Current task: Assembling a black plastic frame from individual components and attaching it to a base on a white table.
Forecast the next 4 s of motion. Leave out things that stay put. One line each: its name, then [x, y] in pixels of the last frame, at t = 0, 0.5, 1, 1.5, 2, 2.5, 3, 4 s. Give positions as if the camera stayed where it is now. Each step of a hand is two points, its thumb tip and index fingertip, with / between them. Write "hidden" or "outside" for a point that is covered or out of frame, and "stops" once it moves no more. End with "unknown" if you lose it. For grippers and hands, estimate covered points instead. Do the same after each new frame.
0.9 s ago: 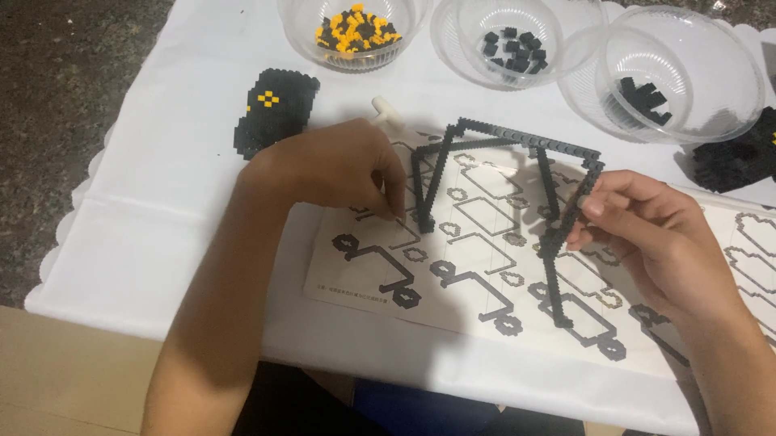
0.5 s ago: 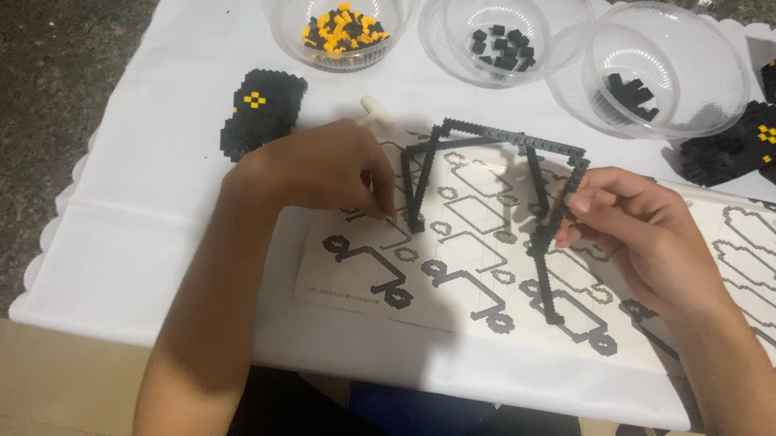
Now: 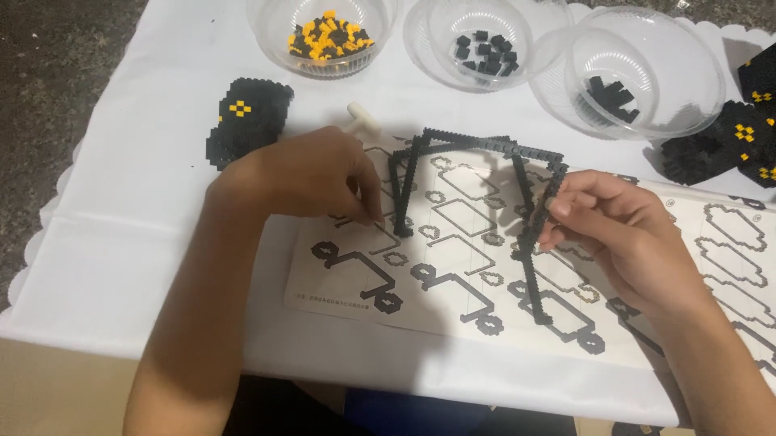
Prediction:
black U-shaped brick frame: [495, 144] [493, 145] [492, 147] [489, 147] [499, 143] [497, 141] [497, 141] [487, 171]
small thin pale stick: [382, 229] [381, 230] [382, 231] [382, 230] [380, 225] [380, 225] [381, 226] [491, 142]
left hand: [364, 218]/[373, 226] [364, 220]/[374, 228] [368, 223]/[373, 227] [364, 221]/[370, 226] [353, 214]/[371, 222] [355, 212]/[373, 221] [361, 218]/[375, 222] [468, 148]/[483, 134]
right hand: [557, 206]/[550, 203] [557, 209]/[551, 204] [555, 211]/[548, 204] [553, 208]/[545, 206] [559, 203]/[551, 204] [560, 203]/[554, 203] [559, 203]/[556, 206] [536, 225]/[536, 221]

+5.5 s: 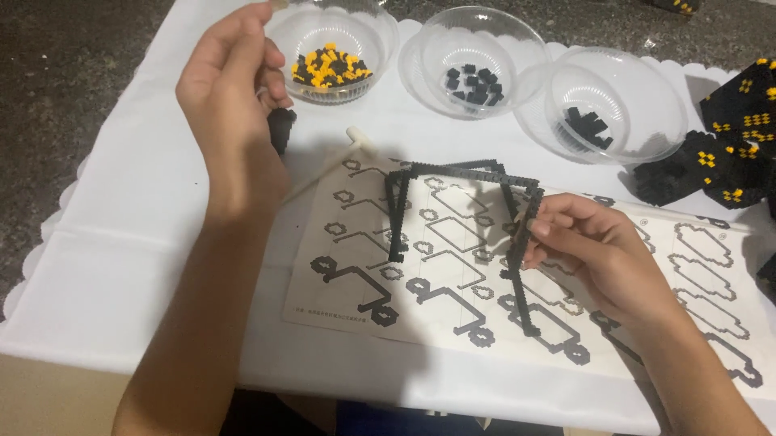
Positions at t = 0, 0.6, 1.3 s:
black U-shaped brick frame: [473, 174] [484, 164] [492, 159]
left hand: [253, 25]/[271, 12] [257, 26]/[277, 15] [272, 43]/[276, 64]
right hand: [536, 229]/[532, 227] [543, 222]/[539, 218] [550, 216]/[546, 218]

